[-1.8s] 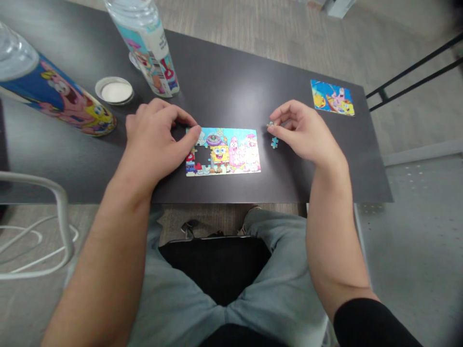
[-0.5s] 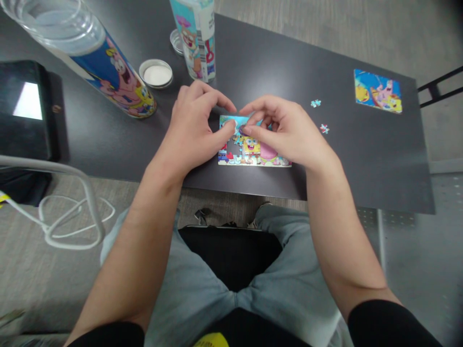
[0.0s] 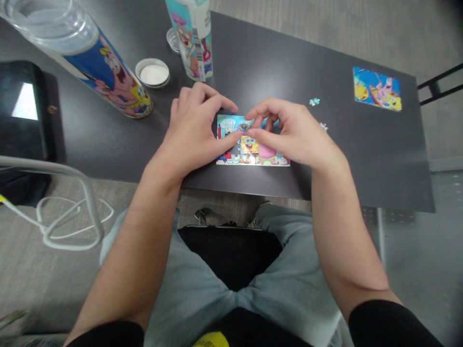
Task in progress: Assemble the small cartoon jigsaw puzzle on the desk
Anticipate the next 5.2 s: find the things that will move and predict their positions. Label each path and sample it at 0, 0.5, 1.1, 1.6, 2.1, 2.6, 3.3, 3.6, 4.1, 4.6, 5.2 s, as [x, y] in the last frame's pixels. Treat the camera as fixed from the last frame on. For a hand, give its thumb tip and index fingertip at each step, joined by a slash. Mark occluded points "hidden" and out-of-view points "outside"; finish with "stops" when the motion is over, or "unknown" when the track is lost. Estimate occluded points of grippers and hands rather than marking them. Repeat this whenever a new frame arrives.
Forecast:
small teal jigsaw piece: hidden hidden [306, 134] [285, 126] [249, 132] [240, 143] [236, 145] [236, 145] hidden hidden hidden
small pale blue jigsaw piece: [314, 101] [314, 101] [314, 101] [314, 101] [314, 101] [314, 101] [314, 101] [314, 101] [314, 101] [314, 103] [239, 121]
left hand: [242, 136]/[239, 117] [245, 136]/[237, 113] [243, 134]/[234, 112] [236, 119]/[232, 105] [238, 112]/[233, 97] [238, 114]/[232, 101] [235, 124]/[237, 109] [236, 125]/[236, 110] [237, 136]/[232, 113] [232, 124]/[229, 109] [230, 124]/[233, 121]
right hand: [242, 137]/[246, 127] [241, 139]/[247, 130] [299, 140]/[309, 130] [277, 133]/[286, 123] [244, 133]/[240, 133] [232, 154]/[238, 134] [234, 153]/[236, 148] [235, 148]/[240, 136] [320, 100]/[324, 92] [299, 111]/[313, 100] [227, 132]/[241, 123]

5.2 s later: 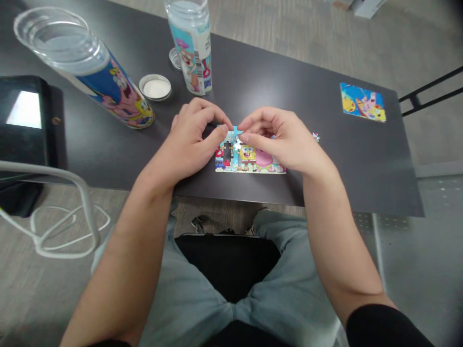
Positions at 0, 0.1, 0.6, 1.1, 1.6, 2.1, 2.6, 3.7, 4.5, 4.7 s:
small pale blue jigsaw piece: [237, 134] [234, 135] [234, 136] [223, 142] hidden hidden hidden hidden hidden hidden
small pink and blue jigsaw piece: [316, 137] [316, 137] [316, 137] [316, 137] [315, 136] [314, 135] [311, 136] [232, 147] [229, 153] [230, 153]
left hand: [229, 134]/[231, 131] [230, 140]/[231, 133] [233, 142]/[231, 135] [228, 142]/[224, 136] [229, 146]/[227, 136] [229, 146]/[228, 133] [230, 134]/[226, 130] [232, 122]/[226, 130] stops
right hand: [226, 143]/[239, 134] [225, 144]/[237, 135] [232, 140]/[235, 137] [226, 146]/[226, 145] [280, 117]/[280, 116] [313, 140]/[319, 133] [303, 142]/[313, 137] [228, 152]/[223, 143] [220, 164]/[235, 146] [222, 158]/[232, 148]

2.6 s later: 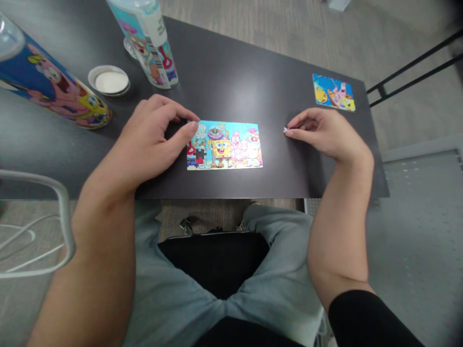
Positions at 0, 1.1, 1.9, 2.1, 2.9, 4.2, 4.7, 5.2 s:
small pink and blue jigsaw piece: [286, 129] [202, 145] [195, 152] [197, 152] [192, 158] hidden hidden hidden
left hand: [200, 131]/[198, 127] [197, 118]/[196, 127] [200, 118]/[194, 127] [199, 118]/[195, 127] [189, 115]/[194, 128] [204, 157]/[206, 132] [199, 137]/[202, 125] [200, 139]/[201, 130]
right hand: [279, 136]/[289, 130] [199, 151]/[194, 141] [187, 164]/[205, 144] [191, 158]/[202, 147] [198, 157]/[187, 144] [221, 144]/[226, 127] [265, 118]/[268, 116] [283, 130]/[282, 127]

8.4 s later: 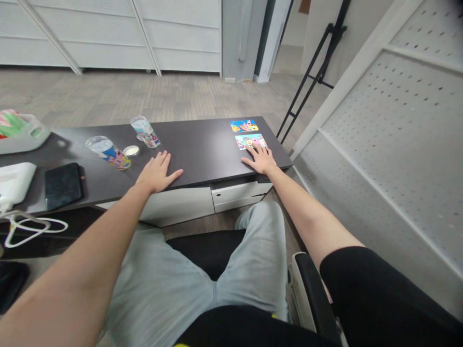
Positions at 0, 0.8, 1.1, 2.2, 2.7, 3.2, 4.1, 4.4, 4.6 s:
dark blue Patrick jigsaw puzzle: [245, 125] [242, 127] [239, 128] [189, 157] stops
left hand: [179, 170]/[168, 154] [182, 171]/[174, 154] [183, 171]/[176, 155] [192, 171]/[171, 156] [192, 176]/[175, 157] [191, 171]/[180, 159] [200, 169]/[187, 149] stops
right hand: [243, 159]/[246, 147] [248, 131]/[254, 128] [235, 133]/[239, 128] [196, 160]/[204, 154] [197, 158]/[205, 154] [197, 158]/[205, 153] [204, 158]/[203, 151] stops

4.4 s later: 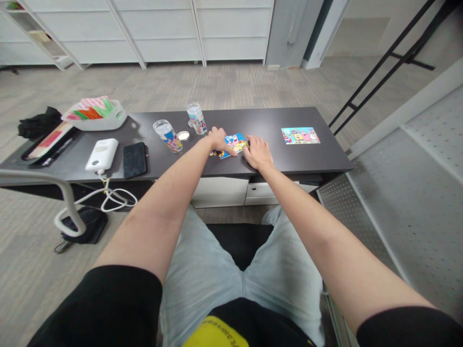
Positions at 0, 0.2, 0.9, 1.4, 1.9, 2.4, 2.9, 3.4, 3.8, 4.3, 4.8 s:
dark blue Patrick jigsaw puzzle: [233, 145] [233, 145] [227, 142] [228, 143] [229, 144] [228, 145] [230, 143] [229, 145] [226, 147] stops
left hand: [242, 159]/[226, 136] [241, 159]/[228, 134] [226, 138]/[225, 132] [239, 152]/[227, 131] [241, 153]/[235, 139] [235, 148]/[236, 137] [244, 147]/[229, 128] [248, 149]/[237, 128] [242, 152]/[236, 135] [234, 137]/[233, 124] [239, 145]/[225, 130]

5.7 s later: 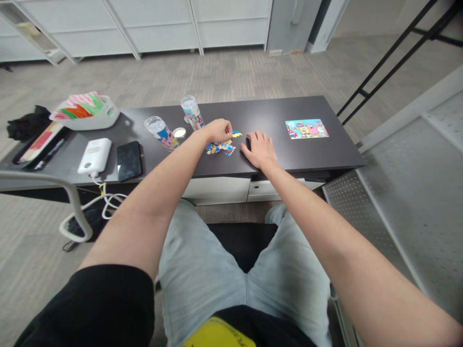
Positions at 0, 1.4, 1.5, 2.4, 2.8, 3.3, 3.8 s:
dark blue Patrick jigsaw puzzle: [224, 146] [231, 142] [234, 139] [228, 142] [221, 141] stops
left hand: [228, 137]/[230, 137] [227, 148]/[225, 141] [227, 145]/[229, 142] [218, 151]/[216, 142] [210, 148]/[207, 141] [219, 156]/[215, 143] [209, 153]/[195, 136]
right hand: [243, 144]/[246, 138] [239, 147]/[245, 138] [239, 146]/[243, 137] [226, 156]/[230, 129] [222, 148]/[222, 135] [223, 146]/[221, 136] [222, 146]/[223, 144]

